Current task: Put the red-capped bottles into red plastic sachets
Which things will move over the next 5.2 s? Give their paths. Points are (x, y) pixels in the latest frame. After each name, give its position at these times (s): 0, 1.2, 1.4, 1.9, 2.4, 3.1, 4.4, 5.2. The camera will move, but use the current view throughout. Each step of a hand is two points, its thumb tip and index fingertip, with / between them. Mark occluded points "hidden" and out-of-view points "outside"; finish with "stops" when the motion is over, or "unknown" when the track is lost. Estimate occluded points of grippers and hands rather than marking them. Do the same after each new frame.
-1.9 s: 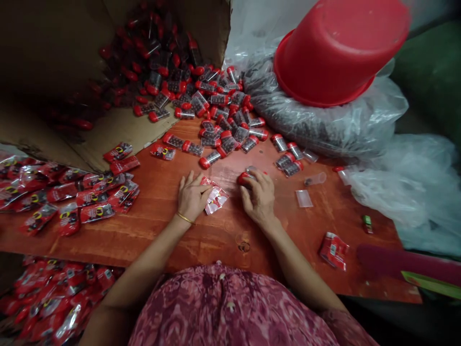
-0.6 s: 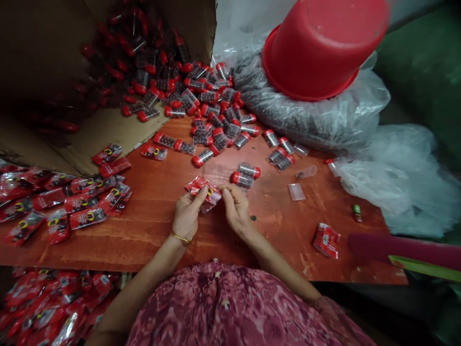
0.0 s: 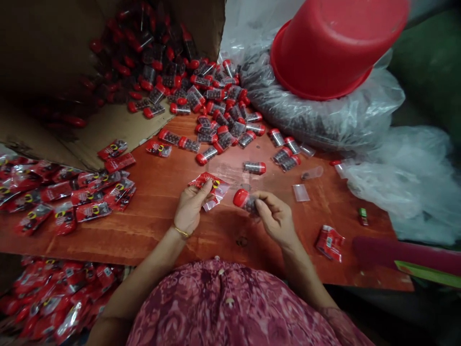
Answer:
red-capped clear bottle: (246, 201) (228, 200) (225, 197) (223, 194) (181, 189) (150, 188) stops
red plastic sachet: (213, 188) (212, 190) (212, 188) (216, 190) (180, 188) (150, 188) stops
red plastic sachet: hidden hidden hidden hidden hidden (210, 191) (224, 177) (226, 176)
left hand: (215, 180)/(214, 187) (229, 195)/(224, 191) (228, 192)/(224, 187) (226, 188)/(223, 185) (190, 184)/(193, 186) (209, 188)/(210, 185) (222, 179)/(218, 187) (226, 177)/(226, 184)
right hand: (256, 200)/(247, 200) (234, 198)/(228, 197) (234, 197)/(226, 194) (229, 200)/(228, 191) (210, 184)/(215, 185) (238, 188)/(238, 183) (228, 179)/(228, 193) (231, 177)/(229, 186)

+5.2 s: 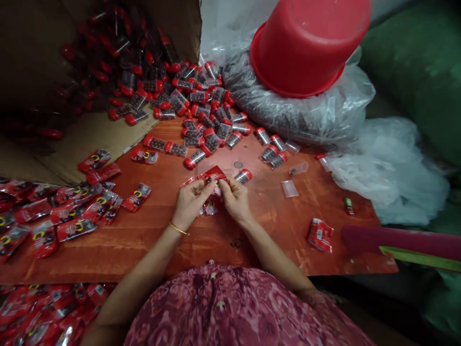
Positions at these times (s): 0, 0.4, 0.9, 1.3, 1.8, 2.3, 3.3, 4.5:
red-capped clear bottle: (243, 177) (244, 177) (243, 184) (240, 211) (234, 206) (216, 199) (197, 192) (131, 199)
red-capped clear bottle: (269, 153) (269, 153) (269, 153) (269, 153) (269, 153) (269, 153) (269, 153) (237, 161)
red plastic sachet: (215, 180) (212, 184) (206, 183) (208, 187) (210, 189) (203, 184) (188, 182) (130, 199)
left hand: (213, 182)/(215, 187) (215, 183)/(213, 185) (207, 179)/(208, 187) (216, 184)/(215, 187) (219, 188)/(218, 187) (218, 186)/(218, 189) (204, 184)/(211, 199) (155, 172)/(166, 173)
right hand: (219, 180)/(218, 190) (234, 177)/(246, 179) (246, 192)/(240, 190) (244, 216)/(237, 211) (240, 208)/(235, 210) (223, 199)/(219, 203) (211, 200)/(210, 204) (231, 175)/(241, 160)

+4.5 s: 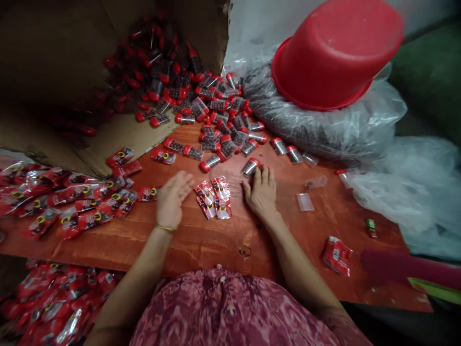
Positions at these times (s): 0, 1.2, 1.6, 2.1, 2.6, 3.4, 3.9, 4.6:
red-capped clear bottle: (293, 172) (293, 172) (256, 175) (250, 213) (239, 205) (224, 190) (214, 191) (198, 187)
red-capped clear bottle: (251, 167) (236, 170) stops
red plastic sachet: (222, 196) (223, 192) (223, 186) (226, 191) (224, 191) (221, 183) (206, 184) (196, 184)
left hand: (175, 171)/(184, 172) (228, 190)/(226, 193) (225, 182)/(220, 190) (228, 185)/(226, 193) (238, 196)/(231, 192) (230, 191)/(233, 201) (221, 188)/(224, 191) (209, 192)/(212, 197)
right hand: (244, 180)/(256, 167) (236, 191)/(229, 200) (253, 180)/(259, 177) (257, 214)/(249, 215) (248, 206)/(238, 205) (233, 197)/(230, 195) (227, 194)/(227, 192) (204, 199)/(209, 201)

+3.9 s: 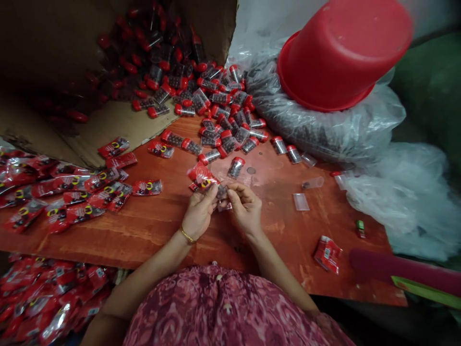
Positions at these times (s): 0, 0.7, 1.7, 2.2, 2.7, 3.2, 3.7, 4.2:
red-capped clear bottle: (214, 188) (197, 183) (148, 200) stops
red-capped clear bottle: (236, 167) (236, 167) (257, 187) (258, 188) (258, 188) (258, 190) (254, 191) (249, 207)
red plastic sachet: (206, 181) (195, 180) (147, 200) stops
left hand: (222, 186)/(225, 188) (209, 189)/(212, 194) (225, 192)/(229, 186) (230, 187)/(229, 193) (232, 188)/(228, 189) (227, 179)/(222, 185) (220, 177)/(218, 182) (227, 185)/(224, 188)
right hand: (227, 191)/(226, 189) (203, 196)/(208, 198) (234, 197)/(234, 188) (237, 190)/(231, 201) (236, 192)/(234, 205) (247, 191)/(263, 185) (252, 197)/(255, 189) (251, 208)/(250, 200)

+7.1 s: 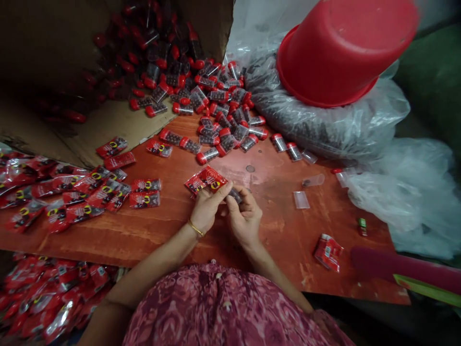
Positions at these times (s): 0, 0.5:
red-capped clear bottle: (230, 193) (220, 193)
right hand: (229, 196)/(231, 187) (224, 196)/(220, 189)

